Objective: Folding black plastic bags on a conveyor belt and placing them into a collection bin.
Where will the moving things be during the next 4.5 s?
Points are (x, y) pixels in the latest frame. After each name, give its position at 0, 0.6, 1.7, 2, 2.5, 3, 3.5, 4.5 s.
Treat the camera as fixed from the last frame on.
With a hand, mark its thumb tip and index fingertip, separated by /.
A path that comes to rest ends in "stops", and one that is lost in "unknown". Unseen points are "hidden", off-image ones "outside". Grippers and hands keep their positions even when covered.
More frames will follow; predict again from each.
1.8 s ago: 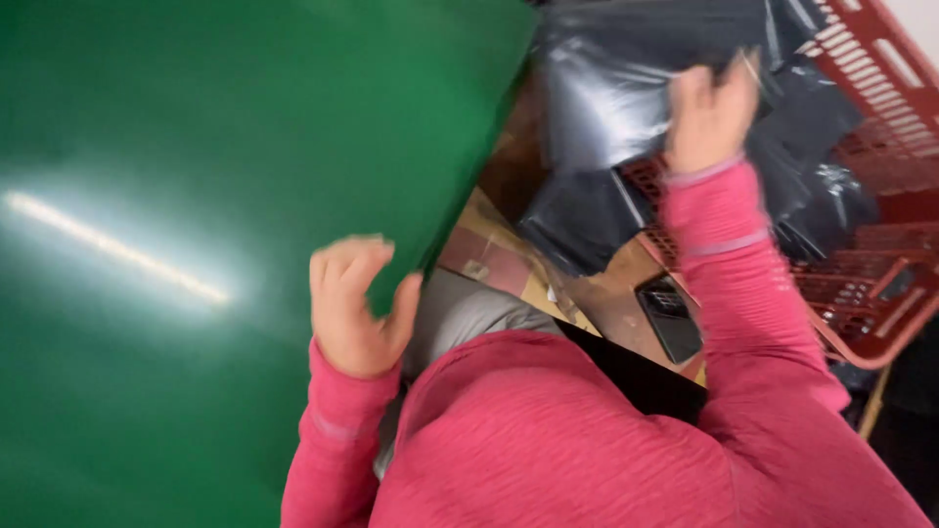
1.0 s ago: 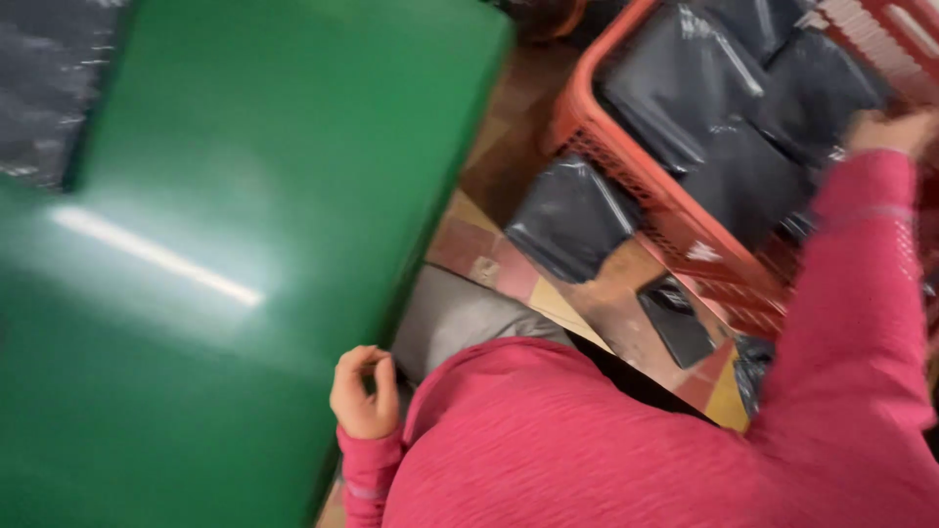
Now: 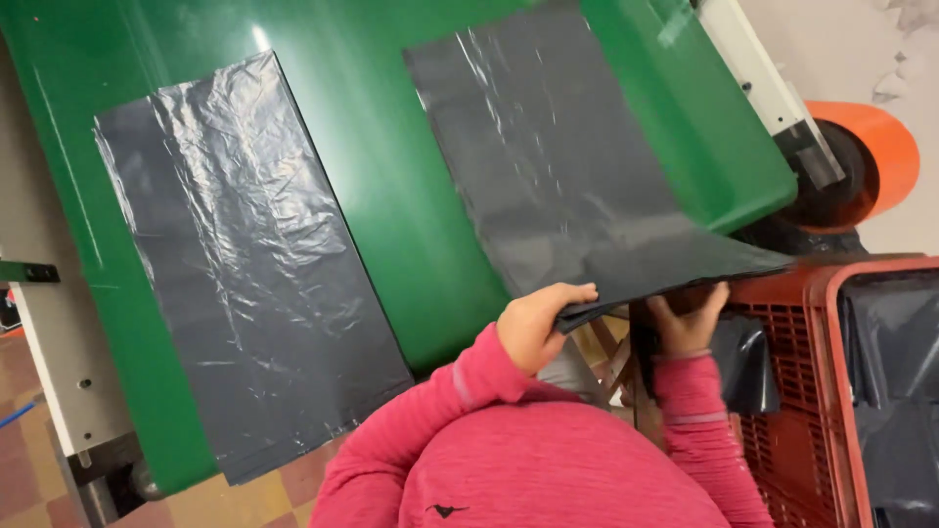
black plastic bag: (558, 169) (513, 105) (514, 103) (516, 124) (519, 154) (539, 184) (558, 198) (532, 232)
black plastic bag: (249, 264) (249, 264) (249, 264) (249, 264) (249, 264) (249, 264) (249, 264) (265, 290)
left hand: (573, 318)/(589, 294) (418, 45)/(405, 39) (424, 85)/(471, 91) (397, 120)/(444, 119) (474, 217)/(469, 217) (499, 166)/(488, 186) (488, 254)/(458, 228) (240, 444)/(234, 427)
right hand: (647, 294)/(703, 264) (607, 121)/(631, 92) (542, 43)/(542, 28) (586, 134)/(577, 127) (503, 226)/(488, 194) (570, 203)/(556, 195) (561, 262)/(587, 225) (369, 386)/(346, 385)

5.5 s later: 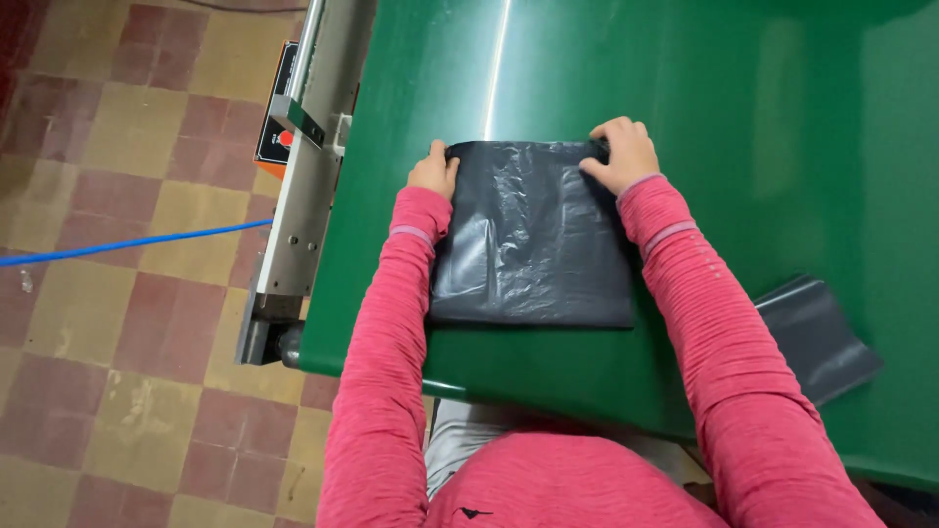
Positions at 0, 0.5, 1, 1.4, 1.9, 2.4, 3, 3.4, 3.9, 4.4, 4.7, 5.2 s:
black plastic bag: (531, 235) (538, 230) (518, 260) (540, 279) (567, 256) (850, 302) (803, 319) outside outside hidden hidden hidden
black plastic bag: hidden hidden hidden hidden hidden hidden hidden hidden hidden outside outside (920, 407)
left hand: (455, 158)/(442, 149) (440, 193)/(492, 202) (458, 317)/(438, 274) (511, 276)/(512, 290) (549, 246)/(526, 236) (859, 278)/(834, 264) (847, 322)/(844, 301) outside outside outside (779, 515)/(831, 497) outside
right hand: (590, 154)/(597, 137) (592, 202)/(591, 187) (567, 326)/(559, 302) (538, 343)/(531, 336) (598, 289)/(588, 280) outside (907, 373)/outside outside outside unknown

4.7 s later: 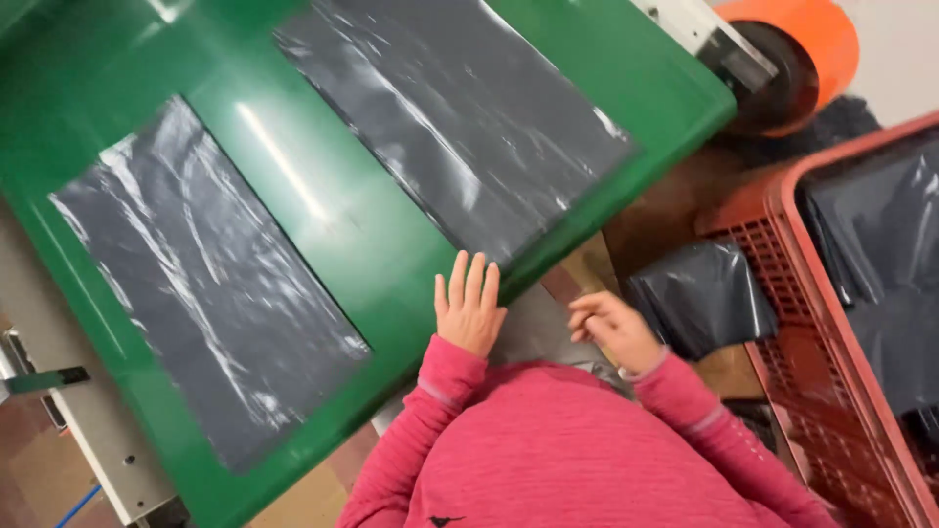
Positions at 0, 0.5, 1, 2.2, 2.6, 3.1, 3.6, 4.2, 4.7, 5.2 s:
black plastic bag: (455, 110) (419, 174) (401, 125) (418, 159) (409, 163) (451, 173) (458, 172) (444, 196) stops
black plastic bag: (208, 279) (208, 279) (208, 279) (208, 279) (208, 279) (208, 279) (208, 279) (168, 383) (144, 395) (248, 330)
left hand: (503, 309)/(494, 267) (436, 319)/(438, 299) (283, 110)/(266, 107) (300, 189)/(354, 161) (381, 241)/(345, 210) (414, 171)/(422, 195) (410, 187)/(383, 185) (242, 462)/(219, 452) (240, 511)/(219, 497) (138, 356)/(136, 356)
right hand: (595, 319)/(582, 307) (572, 235)/(596, 181) (476, 97)/(486, 64) (466, 122)/(455, 121) (475, 168)/(459, 158) (472, 232)/(455, 228) (505, 204)/(510, 179) (347, 398)/(291, 384) (336, 401)/(313, 407) (266, 233)/(263, 223)

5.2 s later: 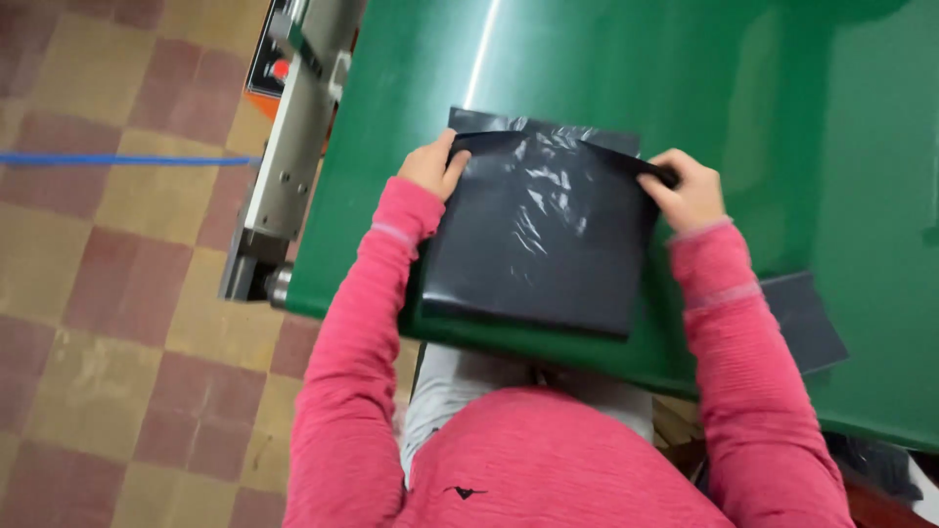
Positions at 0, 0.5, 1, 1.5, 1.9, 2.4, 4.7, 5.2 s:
black plastic bag: (540, 227) (525, 225) (519, 232) (550, 244) (582, 243) (625, 267) hidden hidden
left hand: (465, 157)/(456, 151) (470, 144)/(455, 132) (389, 172)/(445, 176) (476, 310)/(470, 304) (540, 205)/(543, 233) (633, 253)/(628, 240) (796, 504)/(823, 498) (708, 444)/(747, 422)
right hand: (641, 182)/(649, 173) (592, 166)/(604, 145) (598, 267)/(597, 256) (513, 329)/(510, 282) (599, 286)/(592, 281) (654, 299)/(652, 290) unknown

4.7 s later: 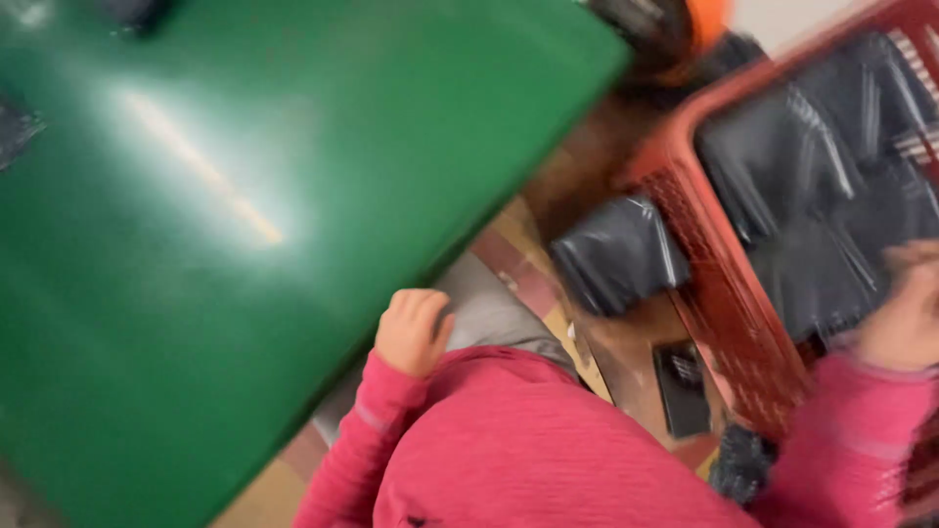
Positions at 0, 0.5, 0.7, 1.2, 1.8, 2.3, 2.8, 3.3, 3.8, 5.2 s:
black plastic bag: (135, 12) (135, 12) (135, 12) (213, 134) (212, 144) (241, 146) (247, 133) (260, 141) (281, 176) (341, 223)
left hand: (450, 318)/(443, 300) (392, 347)/(365, 318) (388, 329)/(353, 287) (372, 274)/(342, 237) (316, 267)/(305, 263) (141, 152)/(159, 156) (166, 118)/(152, 120) (229, 141)/(217, 131) (180, 216)/(231, 194) (241, 329)/(174, 321)

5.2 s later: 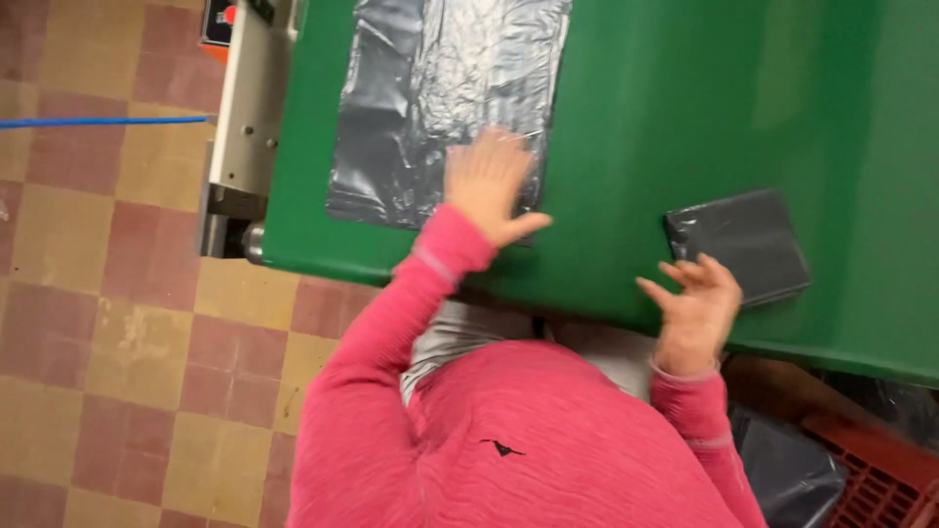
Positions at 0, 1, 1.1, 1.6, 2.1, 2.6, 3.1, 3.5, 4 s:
black plastic bag: (448, 95) (437, 169) (453, 185) (477, 138) (478, 140) (476, 162) (477, 185) (508, 177) (647, 207)
left hand: (550, 224)/(528, 159) (369, 310)/(376, 290) (353, 318)/(357, 306) (397, 64)/(384, 51) (433, 100)/(422, 85) (366, 131)/(381, 124) (434, 230)/(435, 228) (467, 156)/(453, 160) (603, 205)/(594, 191)
right hand: (686, 290)/(708, 261) (532, 305)/(522, 290) (558, 323)/(556, 304) (545, 79)/(565, 48) (523, 78)/(525, 59) (542, 203)/(535, 194) (449, 255)/(441, 235) (535, 201)/(527, 190) (642, 226)/(680, 217)

